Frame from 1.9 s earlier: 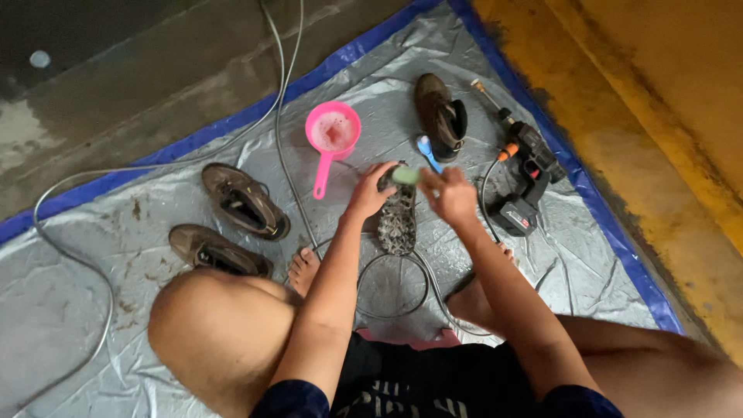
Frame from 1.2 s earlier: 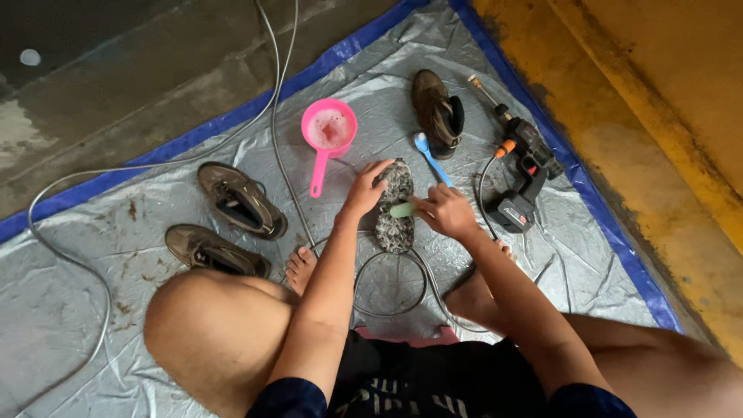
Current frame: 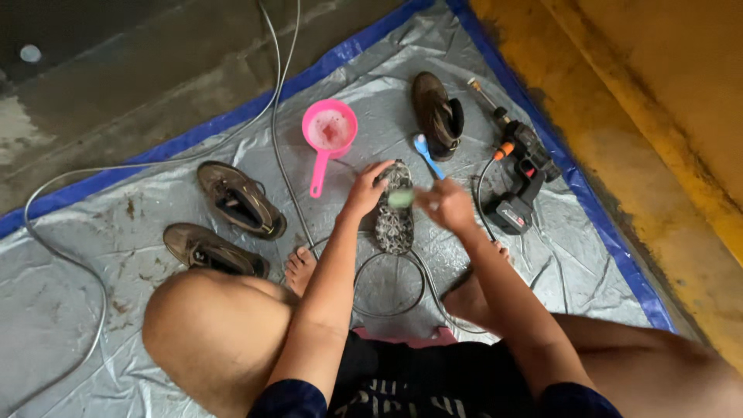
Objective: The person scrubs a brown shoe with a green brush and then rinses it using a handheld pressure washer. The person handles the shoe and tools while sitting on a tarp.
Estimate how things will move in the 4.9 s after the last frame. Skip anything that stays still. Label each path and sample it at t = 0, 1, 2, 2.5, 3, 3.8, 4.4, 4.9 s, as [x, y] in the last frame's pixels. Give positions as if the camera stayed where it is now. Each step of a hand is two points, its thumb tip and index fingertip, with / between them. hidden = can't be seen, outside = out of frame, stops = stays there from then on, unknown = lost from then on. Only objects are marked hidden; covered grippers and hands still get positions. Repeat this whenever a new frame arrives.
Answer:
green scrub brush: [404, 199] [399, 213] [406, 184] [404, 194] [408, 197] [403, 195] [414, 172] [404, 208]
left hand: [387, 180]/[395, 159] [388, 178]/[396, 158] [386, 173]/[387, 171] [390, 172]/[394, 168] [393, 173]/[404, 165] [395, 174]/[404, 165] [393, 187]/[400, 166] [401, 175]/[404, 164]
right hand: [417, 202]/[418, 195] [407, 216]/[405, 204] [415, 194]/[415, 176] [415, 201]/[414, 193] [421, 197]/[418, 194] [414, 199]/[412, 192] [424, 181]/[423, 167] [416, 212]/[417, 206]

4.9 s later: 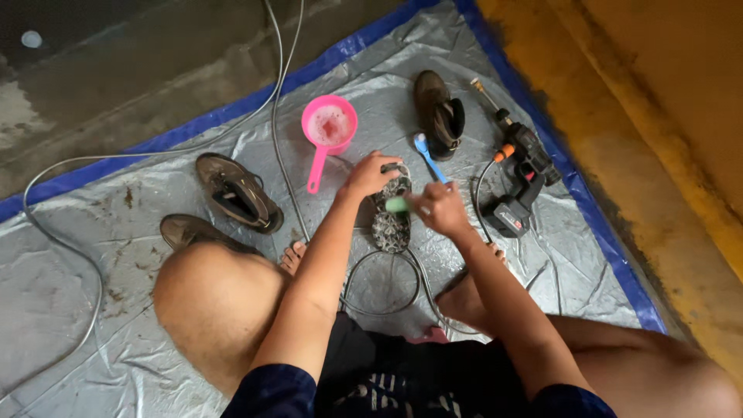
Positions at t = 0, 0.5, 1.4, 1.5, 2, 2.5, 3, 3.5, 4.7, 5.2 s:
brown shoe with soapy sole: [391, 211] [390, 213] [407, 172] [410, 170] [401, 182] [399, 182] [395, 183] [402, 184] stops
green scrub brush: [399, 204] [390, 195] [399, 174] [381, 182] [417, 181] [385, 202] [406, 195] [406, 201] [451, 191] [387, 204]
left hand: [398, 171]/[402, 160] [400, 172]/[402, 160] [369, 160]/[367, 164] [369, 173]/[373, 170] [388, 191]/[373, 172] [376, 191]/[370, 172] stops
right hand: [411, 208]/[413, 203] [404, 203]/[405, 198] [398, 187]/[406, 174] [384, 196]/[389, 177] [419, 195]/[425, 182] [392, 215]/[393, 201] [411, 212]/[415, 199] [409, 217]/[414, 202] [445, 203]/[457, 195] [389, 220]/[395, 206]

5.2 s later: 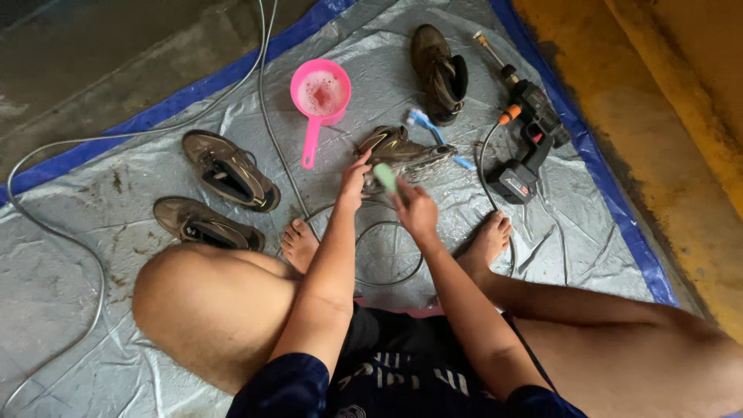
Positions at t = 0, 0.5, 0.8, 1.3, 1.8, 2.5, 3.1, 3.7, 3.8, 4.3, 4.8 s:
brown shoe with soapy sole: [402, 156] [400, 160] [398, 159] [399, 159] [401, 158] [376, 158] [376, 161] [375, 161] [375, 160] [372, 161] [410, 148]
green scrub brush: [387, 178] [377, 186] [404, 174] [397, 176] [414, 172] [398, 171] [397, 178] [409, 179] [431, 178] [431, 181] [453, 140]
left hand: [373, 165]/[371, 148] [374, 167]/[353, 158] [374, 169]/[367, 173] [374, 166]/[366, 177] [374, 165]/[364, 175] [368, 164]/[344, 153] [374, 182]/[375, 164] [375, 183]/[373, 166] [375, 182]/[373, 165] [401, 192]/[393, 156] [419, 151]/[416, 126]
right hand: [390, 194]/[395, 179] [386, 200]/[390, 186] [412, 186]/[415, 172] [409, 187]/[406, 171] [423, 184]/[426, 171] [409, 183]/[411, 166] [408, 190]/[411, 173] [418, 189]/[420, 171] [436, 187]/[441, 172] [436, 192]/[442, 177] [454, 153]/[463, 142]

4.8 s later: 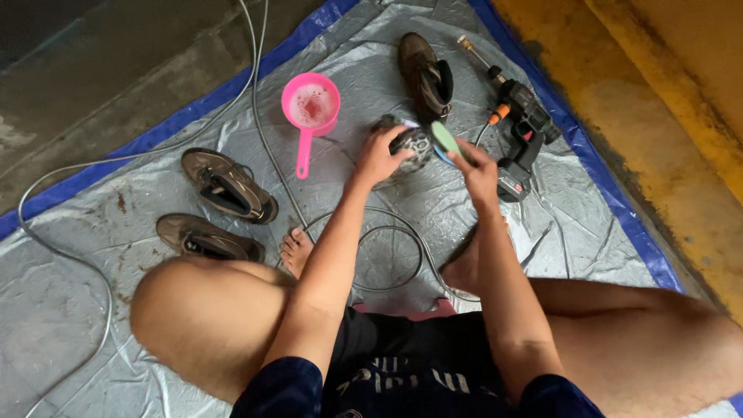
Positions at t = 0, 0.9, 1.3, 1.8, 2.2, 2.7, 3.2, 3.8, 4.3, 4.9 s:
brown shoe with soapy sole: [404, 149] [397, 151] [398, 151] [390, 154] [386, 155] [382, 156] [384, 156] [382, 152] [383, 154] [391, 160]
green scrub brush: [445, 138] [401, 141] [424, 116] [418, 138] [396, 135] [395, 137] [394, 149] [401, 138] [388, 132] [390, 127]
left hand: [412, 152]/[409, 127] [411, 149]/[402, 118] [409, 146]/[397, 119] [390, 122]/[395, 118] [377, 128]/[384, 122] [375, 126]/[381, 124] [372, 122]/[376, 114] [394, 156]/[378, 110] [389, 154]/[379, 111] [390, 160]/[386, 117]
right hand: [446, 151]/[455, 139] [413, 151]/[414, 133] [437, 130]/[441, 110] [421, 152]/[423, 145] [399, 150]/[407, 131] [398, 153]/[404, 137] [393, 164]/[401, 144] [407, 145]/[406, 141] [391, 145]/[397, 131] [396, 136]/[400, 125]

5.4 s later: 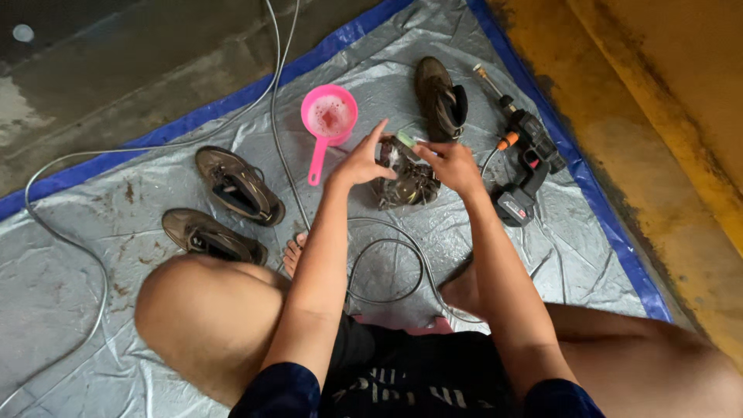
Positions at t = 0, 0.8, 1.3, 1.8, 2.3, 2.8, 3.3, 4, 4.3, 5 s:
brown shoe with soapy sole: [403, 176] [400, 179] [391, 168] [388, 167] [395, 174] [398, 176] [385, 173] [386, 175] [395, 170] [407, 175]
green scrub brush: [406, 140] [398, 137] [396, 160] [402, 173] [417, 149] [398, 161] [398, 172] [397, 178] [424, 180] [402, 192]
left hand: [397, 180]/[388, 118] [392, 185]/[381, 113] [391, 167]/[389, 115] [389, 176]/[382, 123] [400, 170]/[402, 133] [401, 169]/[404, 133] [384, 147]/[371, 130] [383, 165]/[357, 138] [377, 166]/[346, 166] [381, 193]/[375, 180]
right hand: [416, 146]/[416, 141] [408, 131]/[422, 147] [397, 174]/[406, 157] [403, 185]/[408, 170] [419, 161]/[424, 143] [404, 171]/[405, 155] [396, 183]/[404, 170] [393, 190]/[403, 175] [419, 187]/[430, 178] [401, 203]/[408, 190]

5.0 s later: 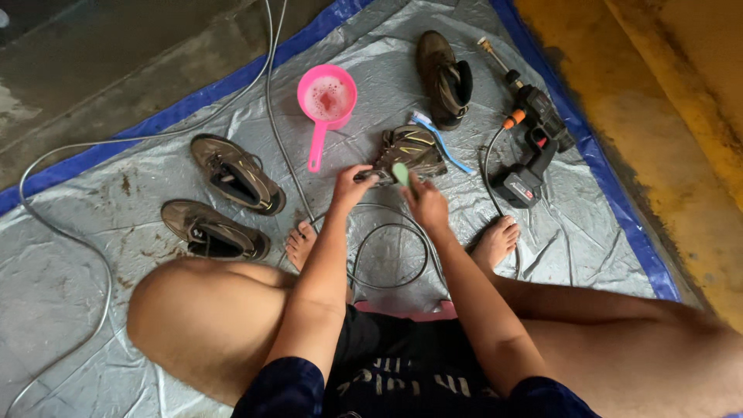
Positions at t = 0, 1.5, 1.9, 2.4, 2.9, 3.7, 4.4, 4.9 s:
brown shoe with soapy sole: [406, 158] [399, 155] [390, 156] [376, 157] [375, 155] [381, 157] [391, 143] [396, 141]
green scrub brush: [402, 175] [415, 171] [433, 169] [419, 177] [412, 167] [426, 162] [429, 130] [420, 147]
left hand: [380, 177]/[373, 164] [381, 180]/[381, 163] [369, 183]/[378, 166] [384, 183]/[394, 167] [392, 184]/[394, 162] [396, 177]/[397, 156] [412, 156]/[391, 118] [404, 164]/[395, 110]
right hand: [401, 188]/[408, 174] [420, 181]/[425, 173] [434, 179]/[441, 169] [419, 185]/[427, 178] [414, 175]/[417, 172] [431, 164]/[427, 172] [432, 144]/[425, 144] [419, 162]/[422, 146]

